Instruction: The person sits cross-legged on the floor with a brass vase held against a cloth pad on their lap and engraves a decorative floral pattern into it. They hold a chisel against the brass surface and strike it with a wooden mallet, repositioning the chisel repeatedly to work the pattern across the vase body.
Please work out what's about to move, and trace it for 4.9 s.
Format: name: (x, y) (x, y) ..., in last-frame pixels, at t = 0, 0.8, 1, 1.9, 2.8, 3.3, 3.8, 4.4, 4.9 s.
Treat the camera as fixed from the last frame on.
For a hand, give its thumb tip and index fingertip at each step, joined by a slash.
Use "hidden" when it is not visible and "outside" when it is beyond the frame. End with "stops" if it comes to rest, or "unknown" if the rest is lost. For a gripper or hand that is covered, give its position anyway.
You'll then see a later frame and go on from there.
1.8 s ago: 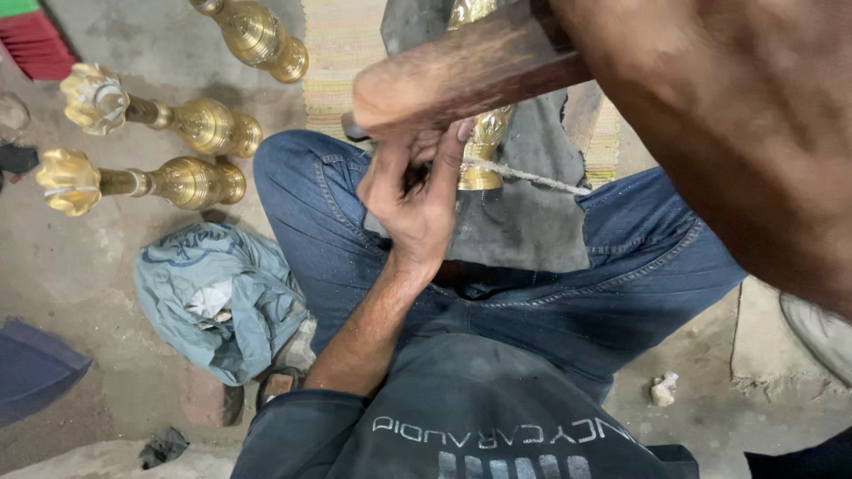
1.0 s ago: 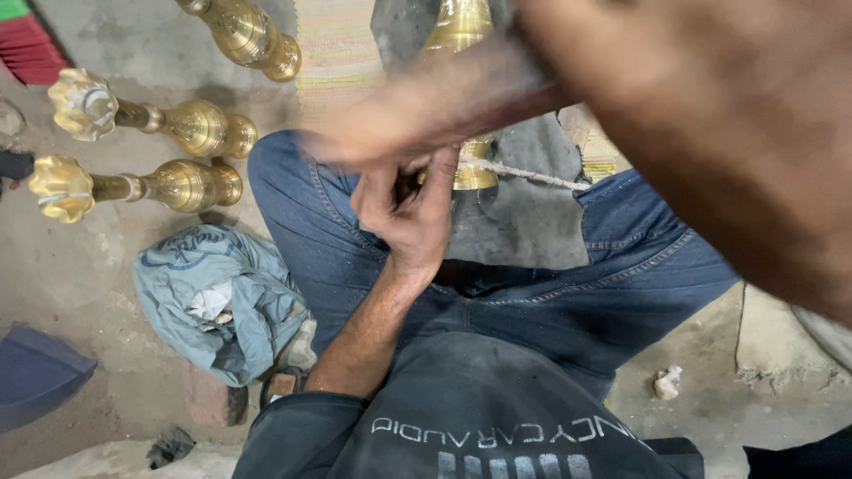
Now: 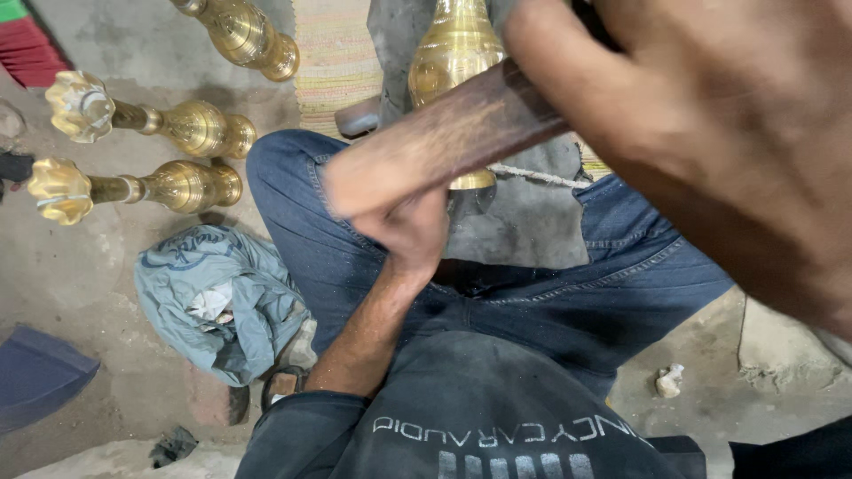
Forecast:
wooden mallet: (519, 104) (562, 45) (561, 48) (570, 42) outside outside outside outside outside
small dark chisel: hidden hidden hidden hidden (457, 10) (473, 14) (476, 10) (448, 19) (464, 10)
left hand: (438, 154)/(413, 144) (452, 134)/(445, 123) (450, 132)/(438, 116) (454, 138)/(445, 118) (470, 51)/outside (479, 64)/(476, 5) (484, 59)/outside (464, 55)/outside (475, 56)/(479, 2)
right hand: (589, 46)/(572, 12) (619, 41)/(599, 18) (618, 35)/(605, 14) (577, 45)/outside outside outside outside outside outside

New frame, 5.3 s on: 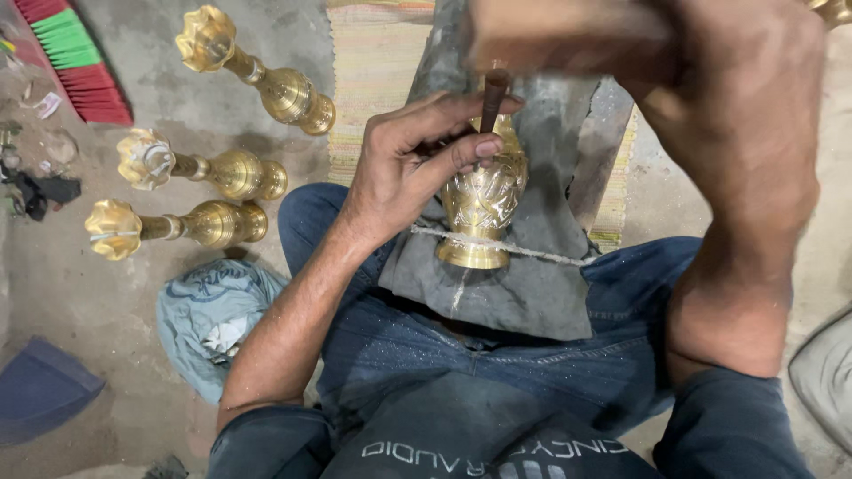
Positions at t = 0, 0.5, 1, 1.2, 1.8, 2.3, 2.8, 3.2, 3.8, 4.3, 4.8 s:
wooden mallet: (619, 37) (589, 17) outside (648, 4) (627, 20) (629, 28) (611, 22) (609, 26) (607, 30) (639, 28) (637, 23)
small dark chisel: (490, 109) (494, 86) (499, 91) (493, 88) (492, 91) (494, 92) (494, 94) (495, 95) (494, 92) (482, 87) (495, 88)
left hand: (495, 148)/(506, 103) (502, 122)/(504, 80) (503, 125)/(507, 78) (502, 117)/(504, 71) (501, 122)/(504, 74) (501, 121)/(505, 75) (503, 124)/(510, 80) (502, 124)/(511, 81) (503, 119)/(512, 83) (493, 113)/(498, 69) (503, 119)/(507, 76)
right hand: (609, 55)/(663, 21) (601, 47)/outside (614, 28)/outside (603, 26)/(620, 4) (596, 52)/(644, 44) (614, 51)/(647, 34) (609, 53)/(627, 32) (608, 42)/(642, 45) (617, 51)/(640, 51) (636, 49)/(637, 42) (605, 51)/(629, 48)

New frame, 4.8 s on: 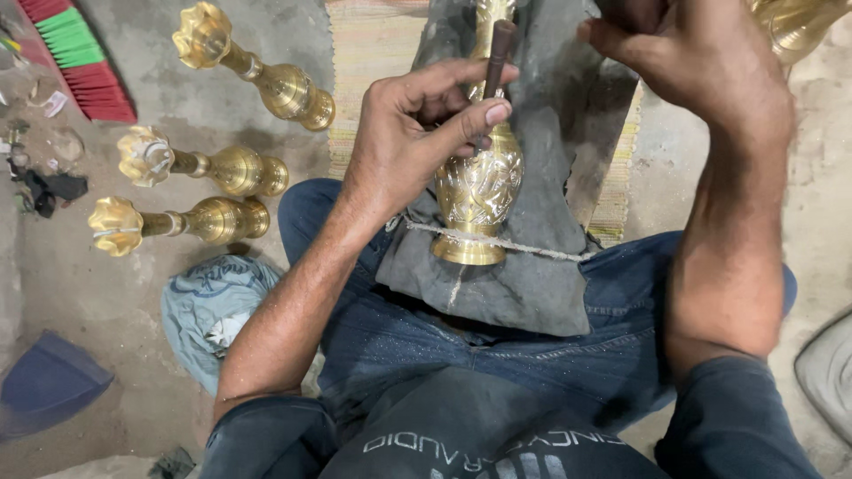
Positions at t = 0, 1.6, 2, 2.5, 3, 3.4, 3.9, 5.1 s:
wooden mallet: (639, 13) hidden (615, 17) (650, 14) (650, 1) (611, 12) (638, 20) (606, 18)
left hand: (499, 114)/(503, 69) (512, 106)/(518, 63) (511, 107)/(519, 65) (513, 108)/(524, 68) (495, 108)/(506, 70) (499, 103)/(513, 68) stops

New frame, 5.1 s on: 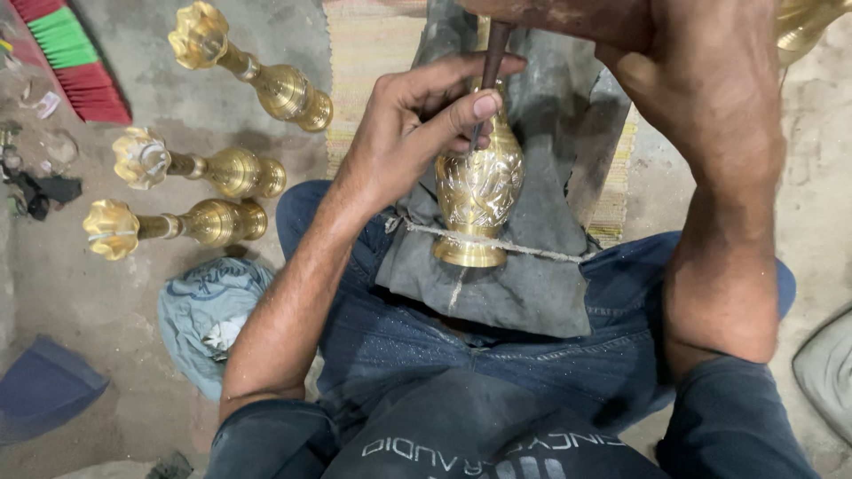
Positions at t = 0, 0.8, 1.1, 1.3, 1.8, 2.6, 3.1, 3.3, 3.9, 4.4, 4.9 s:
wooden mallet: (606, 19) (515, 107) (526, 107) (536, 108) (531, 110) (531, 98) (533, 80) (543, 52) (553, 46) stops
small dark chisel: (489, 82) (383, 143) (415, 109) (436, 85) (430, 80) hidden hidden hidden (333, 145) (286, 138) (256, 133)
engraved brass vase: (482, 153) (481, 147) (482, 141) (479, 142) (470, 149) (475, 134) (478, 128) (476, 127) (397, 80) (352, 32) (354, 58)
left hand: (494, 108)/(511, 65) (401, 158)/(396, 131) (423, 98)/(437, 83) (485, 88)/(480, 78) (475, 92)/(477, 76) (466, 76)/(481, 82) (487, 72)/(491, 71) (482, 72)/(486, 57) (396, 68)/(314, 1) outside (267, 47)/(223, 35)
right hand: (606, 42)/(643, 24) (487, 175)/(511, 79) (515, 180)/(514, 86) (526, 186)/(506, 82) (528, 192)/(496, 86) (505, 176)/(505, 88) (497, 120)/(518, 58) (503, 93)/(508, 28) (524, 89)/(521, 76) (529, 81)/(526, 71) (531, 85)/(525, 76)

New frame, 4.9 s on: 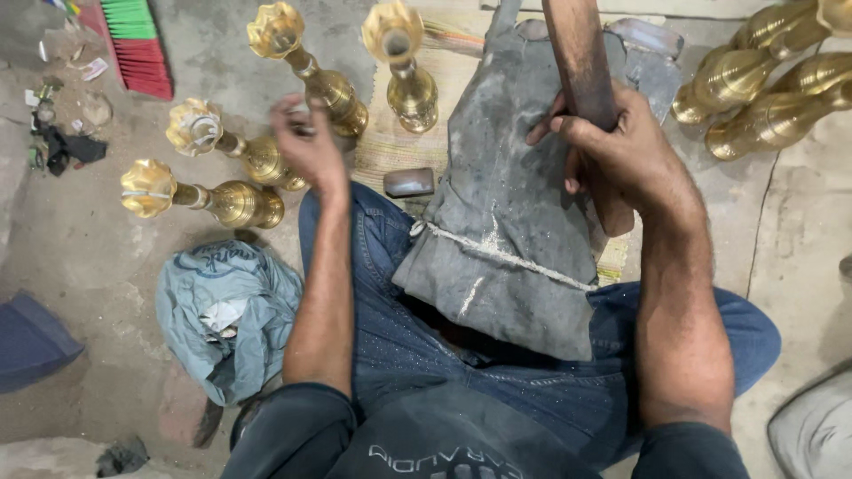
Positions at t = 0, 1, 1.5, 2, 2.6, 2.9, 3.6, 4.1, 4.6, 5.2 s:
wooden mallet: (588, 93) (595, 90) (583, 106) (566, 114) (558, 107) (558, 97) (552, 109) (604, 109) (626, 111) (626, 126)
small dark chisel: (301, 125) hidden hidden hidden hidden hidden (393, 256) (427, 178) (472, 144) (527, 185)
engraved brass vase: (322, 85) (474, 91) (516, 108) (521, 134) (522, 134) (522, 134) (520, 143) (545, 143) stops
thin white rope: (503, 257) (503, 257) (503, 257) (503, 257) (505, 263) (526, 239) stops
left hand: (331, 51)/(293, 34) outside/(456, 18) (563, 23)/(577, 25) (531, 80)/(523, 57) (489, 273)/(490, 256) (511, 235)/(510, 222) (398, 263)/(393, 246) (449, 205)/(448, 175) (490, 164)/(488, 121) (526, 204)/(524, 177)
right hand: (562, 125)/(556, 116) (546, 144)/(551, 104) (542, 150)/(549, 95) (525, 158)/(562, 88) (509, 155)/(560, 67) (496, 142)/(556, 48) (496, 165)/(556, 76) (561, 121)/(583, 94) (609, 139)/(641, 72) (627, 147)/(658, 109)

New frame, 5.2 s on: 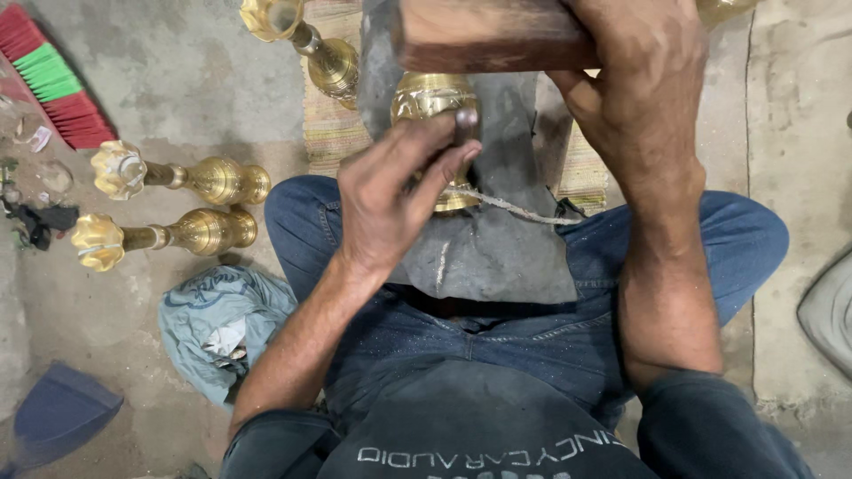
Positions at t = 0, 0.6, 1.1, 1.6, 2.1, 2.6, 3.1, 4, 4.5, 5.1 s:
wooden mallet: (546, 36) (564, 68) (583, 62) (603, 75) (609, 74) (624, 88) (635, 108) (612, 119) (694, 110) (608, 127)
small dark chisel: (463, 133) (454, 137) (458, 129) (470, 106) (509, 114) (523, 119) (529, 134) (524, 139) stops
left hand: (469, 153)/(457, 125) (463, 154)/(448, 123) (462, 158)/(449, 122) (470, 139)/(467, 101) (494, 152)/(501, 109) (507, 149)/(519, 105) (509, 161)/(524, 124) (508, 161)/(526, 123) (501, 167)/(527, 132) (501, 167)/(522, 128)
right hand: (557, 60)/(570, 6) (586, 70)/(597, 26) (580, 83)/(584, 32) (567, 82)/(588, 53) (590, 77)/(636, 53) (610, 46)/(652, 31) (594, 43)/(626, 44) (592, 49)/(617, 58) (604, 41)/(638, 50) (600, 51)/(629, 53)

